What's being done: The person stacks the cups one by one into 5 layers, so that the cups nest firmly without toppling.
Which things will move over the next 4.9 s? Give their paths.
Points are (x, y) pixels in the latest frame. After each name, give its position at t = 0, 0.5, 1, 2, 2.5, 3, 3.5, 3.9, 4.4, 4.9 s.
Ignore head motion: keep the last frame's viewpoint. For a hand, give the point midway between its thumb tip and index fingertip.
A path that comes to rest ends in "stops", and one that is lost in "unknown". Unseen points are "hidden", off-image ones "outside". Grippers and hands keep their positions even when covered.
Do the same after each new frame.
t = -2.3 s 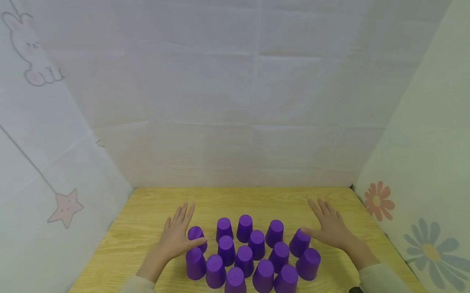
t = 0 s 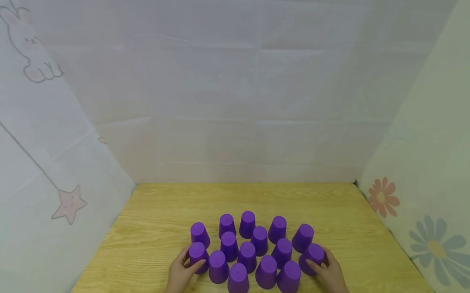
purple plastic cup: (311, 260) (318, 257) (329, 240) (313, 202) (294, 196) (282, 194) (259, 206) stops
right hand: (305, 253) (312, 249) (324, 234) (306, 198) (288, 190) (275, 188) (269, 189) (266, 187) (263, 189) (257, 194)

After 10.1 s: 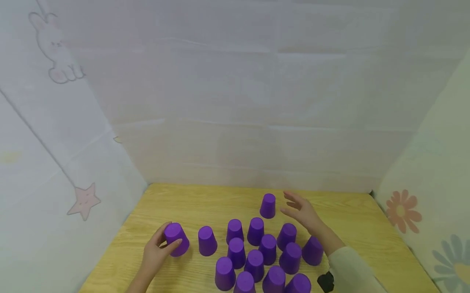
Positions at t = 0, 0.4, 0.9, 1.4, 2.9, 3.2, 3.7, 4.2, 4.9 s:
purple plastic cup: (176, 239) (180, 223) (193, 208) (209, 197) (246, 197) (249, 198) (250, 201) (252, 203) (252, 205)
left hand: (170, 231) (173, 215) (190, 201) (204, 189) (241, 189) (243, 190) (245, 194) stops
right hand: (277, 200) (283, 214) (289, 230) (295, 244) (289, 278) (291, 279) (293, 281) stops

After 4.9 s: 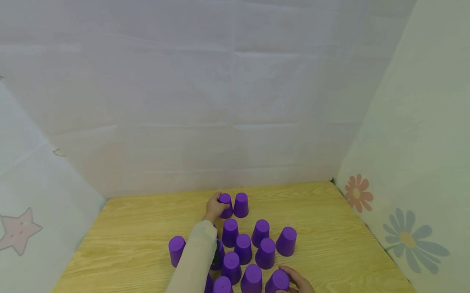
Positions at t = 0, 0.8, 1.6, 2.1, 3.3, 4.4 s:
purple plastic cup: (278, 283) (288, 277) (293, 254) (288, 229) (268, 203) (264, 198)
left hand: (219, 198) (216, 192) (207, 189) (196, 200) (191, 244) (195, 264)
right hand: (273, 278) (283, 271) (288, 246) (283, 223) (261, 196) (256, 191)

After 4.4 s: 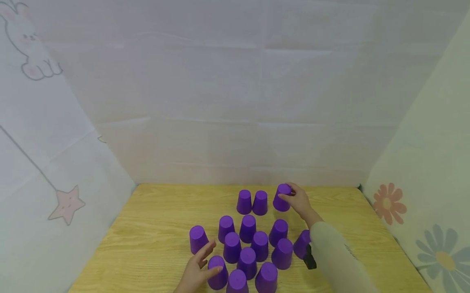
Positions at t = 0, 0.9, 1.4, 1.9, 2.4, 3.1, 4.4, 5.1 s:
purple plastic cup: (283, 198) (279, 201) (279, 203) stops
purple plastic cup: (217, 273) (218, 273) (218, 274) (218, 274) (218, 274) (219, 275) (217, 254) (220, 241)
left hand: (212, 254) (214, 264) (214, 265) (213, 266) (213, 266) (213, 267) (211, 245) (215, 232)
right hand: (275, 190) (275, 193) (274, 195) (274, 197) (273, 198) (275, 194) (276, 188) (280, 202)

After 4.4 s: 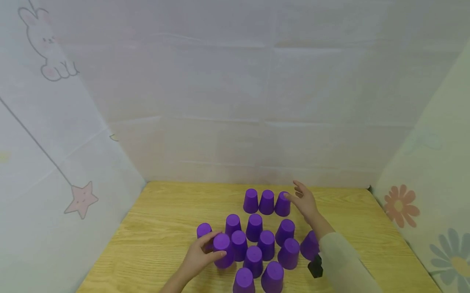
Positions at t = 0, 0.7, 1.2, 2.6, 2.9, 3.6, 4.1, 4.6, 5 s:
purple plastic cup: (223, 251) (226, 239) (229, 222) (235, 194) (236, 192) (231, 197) (231, 198) (233, 200) (234, 201)
left hand: (218, 242) (222, 229) (224, 214) (231, 184) (231, 184) (226, 189) (226, 191) (228, 192) (229, 194)
right hand: (283, 187) (286, 201) (284, 219) (274, 259) (273, 263) (268, 267) stops

